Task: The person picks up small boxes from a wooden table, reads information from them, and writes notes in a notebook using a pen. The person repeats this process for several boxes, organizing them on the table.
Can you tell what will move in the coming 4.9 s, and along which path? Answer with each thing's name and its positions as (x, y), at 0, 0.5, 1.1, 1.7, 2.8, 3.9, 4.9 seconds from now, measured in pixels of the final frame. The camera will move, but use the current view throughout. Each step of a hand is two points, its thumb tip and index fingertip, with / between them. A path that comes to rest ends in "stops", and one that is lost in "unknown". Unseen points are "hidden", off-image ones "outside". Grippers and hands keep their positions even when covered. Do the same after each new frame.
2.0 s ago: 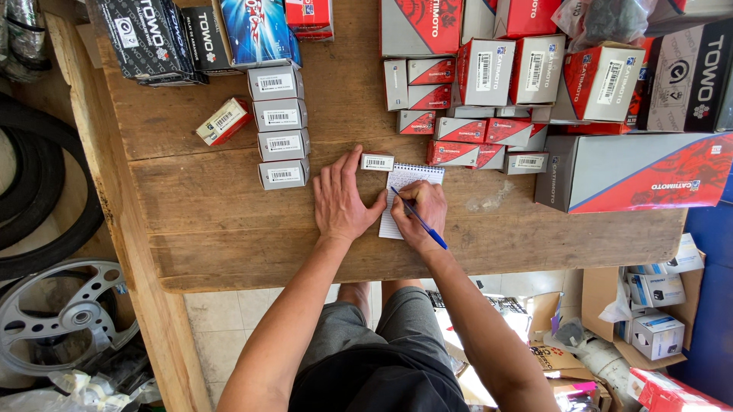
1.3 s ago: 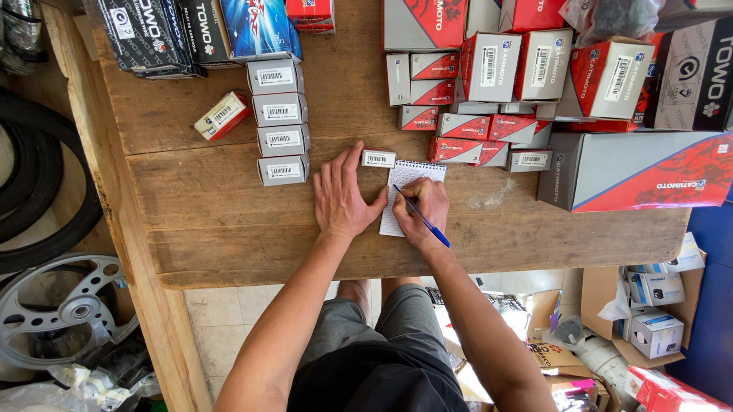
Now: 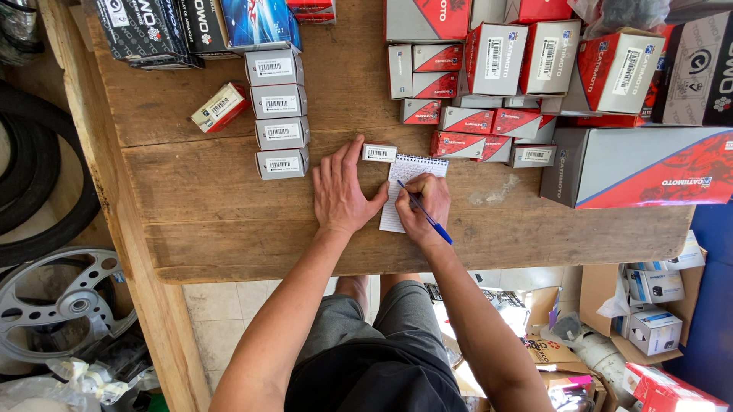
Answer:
blue ballpoint pen: (425, 212) (425, 211) (429, 212) (429, 212) (429, 212) (431, 214) (442, 213)
right hand: (403, 187)/(410, 191) (403, 187)/(411, 191) (407, 187)/(414, 191) (407, 188)/(415, 192) (409, 187)/(416, 192) (420, 184)/(428, 184) (415, 188)/(422, 191)

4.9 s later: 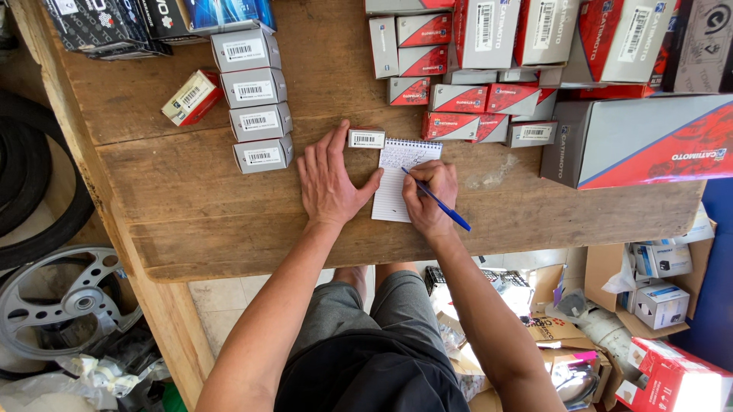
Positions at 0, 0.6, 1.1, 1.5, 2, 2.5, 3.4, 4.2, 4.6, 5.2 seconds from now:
right hand: (407, 173)/(414, 176) (406, 171)/(415, 175) (407, 172)/(416, 175) (409, 172)/(417, 176) (418, 174)/(426, 176) (412, 172)/(420, 175) (416, 172)/(423, 177) (420, 172)/(426, 176) stops

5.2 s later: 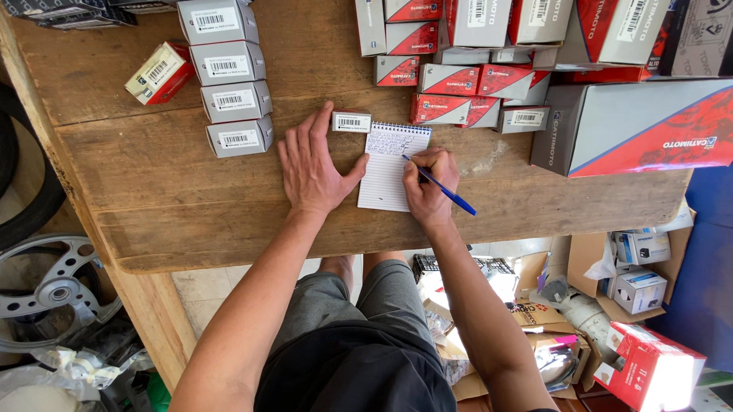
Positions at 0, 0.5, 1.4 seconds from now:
right hand: (411, 162)/(417, 165) (409, 161)/(416, 166) (430, 198)/(430, 210)

